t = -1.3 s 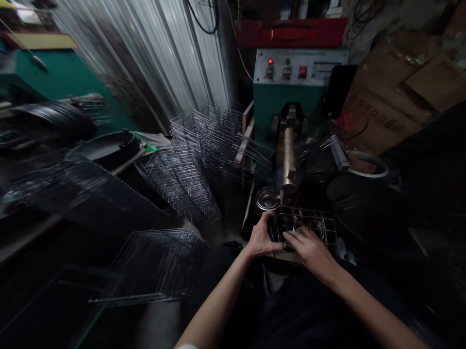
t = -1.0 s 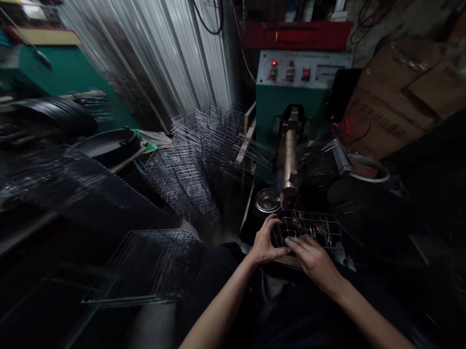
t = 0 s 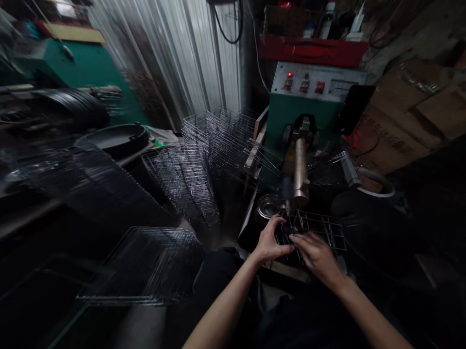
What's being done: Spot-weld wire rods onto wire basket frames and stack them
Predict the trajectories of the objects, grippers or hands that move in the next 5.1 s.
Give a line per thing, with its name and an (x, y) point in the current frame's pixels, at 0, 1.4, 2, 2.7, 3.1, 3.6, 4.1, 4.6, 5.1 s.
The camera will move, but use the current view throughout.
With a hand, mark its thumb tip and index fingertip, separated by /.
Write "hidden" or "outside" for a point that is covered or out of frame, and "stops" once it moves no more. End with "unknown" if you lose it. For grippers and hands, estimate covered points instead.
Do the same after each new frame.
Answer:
rectangular wire basket frame: (309, 233) (298, 230) (298, 223) (295, 219) (294, 223) (277, 231) (296, 253) (309, 249) (316, 237)
few short wire rods: hidden hidden hidden hidden (342, 262) (334, 269) hidden hidden hidden
left hand: (294, 248)/(287, 223) (290, 233)/(285, 211) (286, 222)/(282, 202) (283, 230)/(276, 202) (274, 246)/(259, 221) (257, 249)/(248, 227) unknown
right hand: (300, 245)/(287, 237) (297, 228)/(294, 228) (298, 218)/(295, 220) (302, 220)/(299, 219) (334, 261)/(335, 257) (330, 275)/(333, 269) (300, 274)/(290, 272) (303, 265)/(287, 254) (305, 250)/(289, 240)

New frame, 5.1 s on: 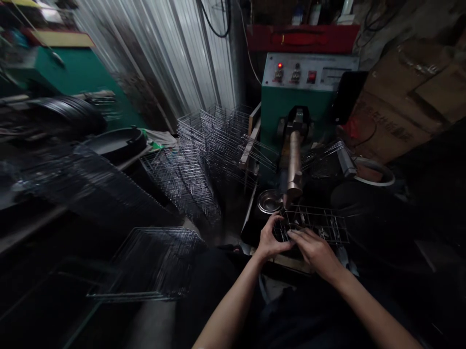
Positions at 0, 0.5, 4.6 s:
rectangular wire basket frame: (312, 228) (306, 221) (298, 242)
right hand: (301, 242)/(285, 232) (299, 238)/(284, 230) (361, 265)/(365, 261)

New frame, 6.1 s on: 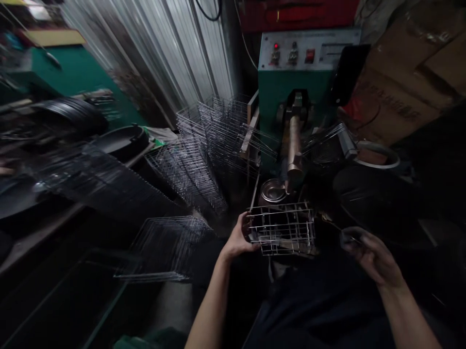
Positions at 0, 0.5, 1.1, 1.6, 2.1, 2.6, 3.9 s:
rectangular wire basket frame: (281, 229) (310, 222) (312, 210) (311, 207) (311, 208) (309, 207) (304, 202)
few short wire rods: (352, 239) (297, 226) hidden hidden hidden hidden hidden
left hand: (261, 246)/(252, 213) (293, 238)/(282, 202) (296, 229)/(284, 199) (297, 227)/(286, 202) (295, 225)/(286, 202) (296, 223)/(286, 202) unknown
right hand: (360, 238)/(347, 232) (298, 236)/(286, 228) (299, 224)/(288, 221) (298, 221)/(287, 219) (299, 221)/(287, 217) (297, 218)/(287, 214) (294, 207)/(289, 204)

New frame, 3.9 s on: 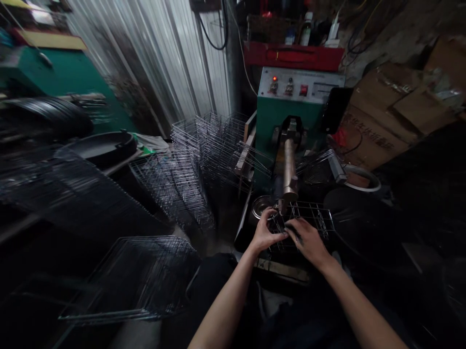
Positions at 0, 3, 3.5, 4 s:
rectangular wire basket frame: (299, 224) (294, 214) stops
handful of short wire rods: hidden (402, 328) (407, 334) (411, 339)
right hand: (288, 229)/(284, 226) (405, 324)/(409, 321) unknown

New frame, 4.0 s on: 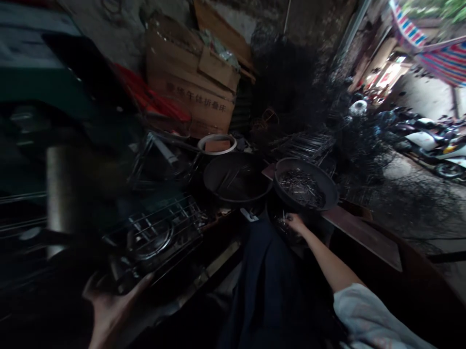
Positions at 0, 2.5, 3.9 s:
rectangular wire basket frame: (154, 236) (161, 283) (131, 282)
handful of short wire rods: (285, 220) (238, 226) hidden
left hand: (153, 275)/(102, 272) (154, 336)/(101, 310) (139, 320)/(76, 313)
right hand: (280, 219)/(282, 219) (235, 230)/(228, 225) (157, 268)/(137, 284)

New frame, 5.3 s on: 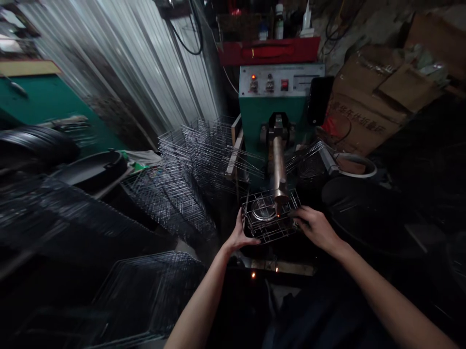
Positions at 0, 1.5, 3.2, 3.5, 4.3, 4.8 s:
rectangular wire basket frame: (272, 216) (286, 236) hidden (279, 245) (287, 247) (285, 240)
handful of short wire rods: hidden hidden (338, 236) (343, 247) hidden hidden
left hand: (260, 239)/(243, 206) (280, 252)/(271, 215) unknown
right hand: (294, 218)/(288, 218) (297, 249)/(283, 242) (326, 232)/(330, 230) (334, 250)/(340, 247) (291, 259)/(279, 251) (293, 249)/(281, 241)

